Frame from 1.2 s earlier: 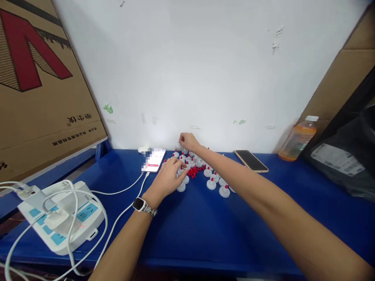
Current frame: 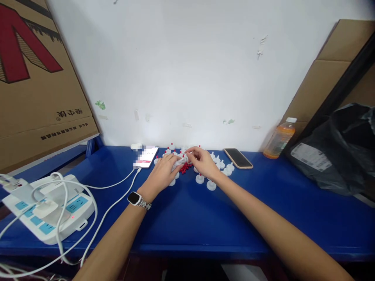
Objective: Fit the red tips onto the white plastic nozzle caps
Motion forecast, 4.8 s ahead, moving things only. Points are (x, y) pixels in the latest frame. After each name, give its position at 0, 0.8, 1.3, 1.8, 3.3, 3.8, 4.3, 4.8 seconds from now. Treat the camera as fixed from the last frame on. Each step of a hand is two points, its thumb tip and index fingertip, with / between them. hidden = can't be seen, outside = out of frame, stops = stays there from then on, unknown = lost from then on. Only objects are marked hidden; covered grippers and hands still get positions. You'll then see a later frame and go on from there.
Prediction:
white plastic nozzle cap: (183, 159) (183, 162) (184, 163) (186, 165) (179, 146) stops
white plastic nozzle cap: hidden hidden hidden hidden hidden (184, 150) (181, 160) (177, 160)
left hand: (183, 165)/(183, 161) (186, 166)/(184, 167) (188, 167)/(186, 168) (190, 169)/(187, 170) (177, 166)/(175, 167) (178, 166)/(176, 168) (184, 165)/(182, 155) (180, 163)/(181, 159)
right hand: (186, 155)/(184, 156) (190, 157)/(188, 155) (190, 158)/(189, 157) (190, 156)/(194, 162) (181, 139)/(179, 140) (181, 147)/(182, 146) (185, 154)/(186, 157) (183, 174)/(185, 171)

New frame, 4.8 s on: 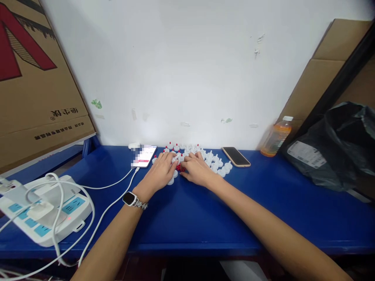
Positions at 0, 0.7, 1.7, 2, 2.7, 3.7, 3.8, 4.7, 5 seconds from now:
white plastic nozzle cap: (175, 159) (176, 160) (182, 161) (182, 161) (179, 156) (176, 148) stops
white plastic nozzle cap: hidden hidden hidden hidden hidden (183, 148) (183, 147) (179, 163) (180, 162)
small red tip: hidden hidden (187, 157) (186, 157) (182, 150) (176, 144) stops
left hand: (178, 162)/(179, 158) (179, 163)/(180, 159) (186, 165)/(187, 161) (186, 165)/(187, 162) (183, 159)/(182, 150) (181, 164)/(180, 161) (180, 164)/(180, 161) (182, 166)/(183, 161) (184, 166)/(184, 161)
right hand: (181, 173)/(183, 170) (186, 170)/(187, 170) (188, 154)/(192, 156) (187, 155)/(191, 158) (182, 150)/(185, 150) (183, 144)/(183, 144) (183, 142)/(183, 143) (190, 170)/(192, 170) (189, 160)/(188, 160)

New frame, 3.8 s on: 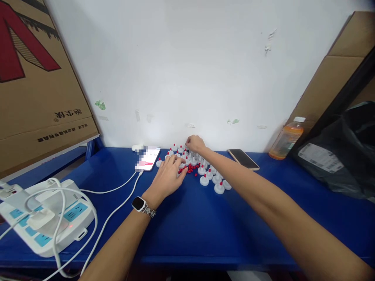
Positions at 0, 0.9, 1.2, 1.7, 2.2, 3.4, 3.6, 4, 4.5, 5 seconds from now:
white plastic nozzle cap: (187, 148) (185, 166) (186, 165) (192, 167) (196, 167) (186, 152) (186, 152) hidden hidden hidden
white plastic nozzle cap: hidden hidden hidden hidden hidden hidden (193, 149) (186, 166) stops
small red tip: hidden hidden (195, 164) (199, 164) (203, 163) hidden hidden hidden hidden hidden
left hand: (187, 168)/(186, 165) (188, 170)/(190, 165) (191, 170)/(191, 164) (198, 173)/(198, 164) (202, 176)/(203, 160) (193, 172)/(190, 172) (192, 171)/(190, 170) (191, 168)/(190, 157) (191, 170)/(190, 166) (190, 171)/(190, 168)
right hand: (188, 143)/(187, 144) (196, 173)/(199, 174) (196, 164)/(195, 164) (201, 160)/(199, 165) (204, 161)/(207, 172) (190, 145)/(191, 145) (194, 144)/(193, 145) (188, 159)/(187, 163) (195, 166)/(196, 165) (195, 166)/(196, 167)

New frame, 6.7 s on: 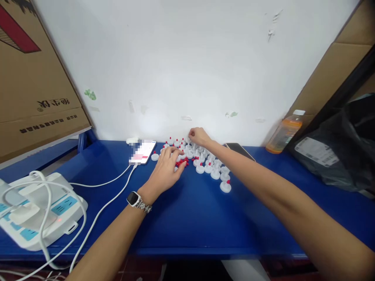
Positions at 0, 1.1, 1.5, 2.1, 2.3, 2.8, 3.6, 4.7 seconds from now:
white plastic nozzle cap: hidden (182, 158) (181, 157) (185, 159) (186, 160) (190, 140) (183, 146) hidden
white plastic nozzle cap: hidden hidden hidden hidden hidden hidden (189, 147) (178, 157)
small red tip: hidden hidden hidden (190, 154) (189, 154) (193, 136) hidden hidden
left hand: (185, 162)/(185, 155) (185, 162)/(184, 155) (183, 161)/(183, 157) (190, 164)/(190, 158) (191, 165)/(191, 156) (183, 158)/(179, 141) (184, 162)/(184, 156) (180, 161)/(180, 155)
right hand: (192, 137)/(190, 137) (188, 150)/(187, 159) (189, 162)/(190, 163) (191, 153)/(190, 154) (190, 153)/(193, 156) (193, 136)/(195, 137) (189, 143)/(188, 144) (186, 167)/(187, 165)

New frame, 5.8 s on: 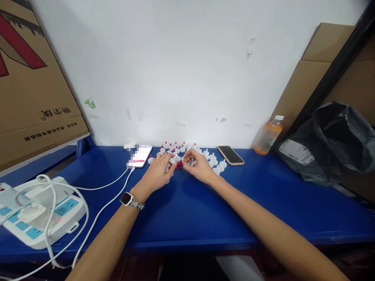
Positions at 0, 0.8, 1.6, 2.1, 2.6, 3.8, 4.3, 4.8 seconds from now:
white plastic nozzle cap: (173, 160) (182, 164) (182, 153) hidden hidden hidden hidden hidden
white plastic nozzle cap: hidden hidden (182, 158) (181, 157) (174, 160) (181, 161) (183, 154) (181, 154)
small red tip: hidden hidden hidden hidden hidden (183, 159) (183, 146) (181, 147)
left hand: (177, 164)/(176, 158) (185, 168)/(186, 162) (176, 162)/(176, 159) (176, 162)/(175, 156) (178, 163)/(178, 158) (184, 166)/(186, 154) (175, 162)/(176, 156) (177, 163)/(178, 162)
right hand: (183, 162)/(184, 161) (184, 154)/(188, 162) (182, 150)/(182, 150) (184, 154)/(184, 155) (186, 169)/(188, 166) (183, 158)/(189, 161) (186, 152)/(185, 152) (184, 151)/(182, 150)

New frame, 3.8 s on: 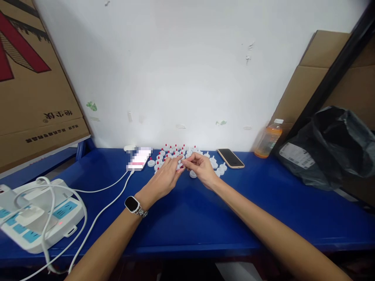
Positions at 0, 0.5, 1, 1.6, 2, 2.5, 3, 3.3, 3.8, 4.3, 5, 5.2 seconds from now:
white plastic nozzle cap: hidden hidden hidden hidden (190, 159) (174, 161) (169, 162) (170, 162) (179, 165) (178, 166) (180, 157) (180, 157)
small red tip: (183, 162) (183, 149) (181, 150) (181, 153) (181, 153) hidden hidden hidden hidden hidden hidden hidden
small red tip: hidden hidden hidden hidden hidden hidden hidden (180, 150) (183, 159) (182, 160) (181, 151) (182, 153)
left hand: (184, 169)/(185, 157) (174, 164)/(175, 158) (176, 166)/(178, 165) (174, 165)/(177, 165) (177, 167)/(179, 167) (176, 165)/(175, 159) (174, 166)/(174, 160) (175, 166)/(175, 160) (182, 170)/(183, 163) (185, 171)/(185, 155) (176, 165)/(177, 159) (176, 165)/(177, 161)
right hand: (182, 161)/(188, 164) (186, 155)/(184, 154) (183, 153)/(181, 153) (181, 152)/(180, 153) (190, 155)/(190, 156) (178, 152)/(177, 156) (177, 160)/(177, 159) (179, 154)/(178, 154) (183, 159)/(186, 161) (181, 160)/(189, 162) (183, 154)/(181, 154) (188, 149)/(187, 148)

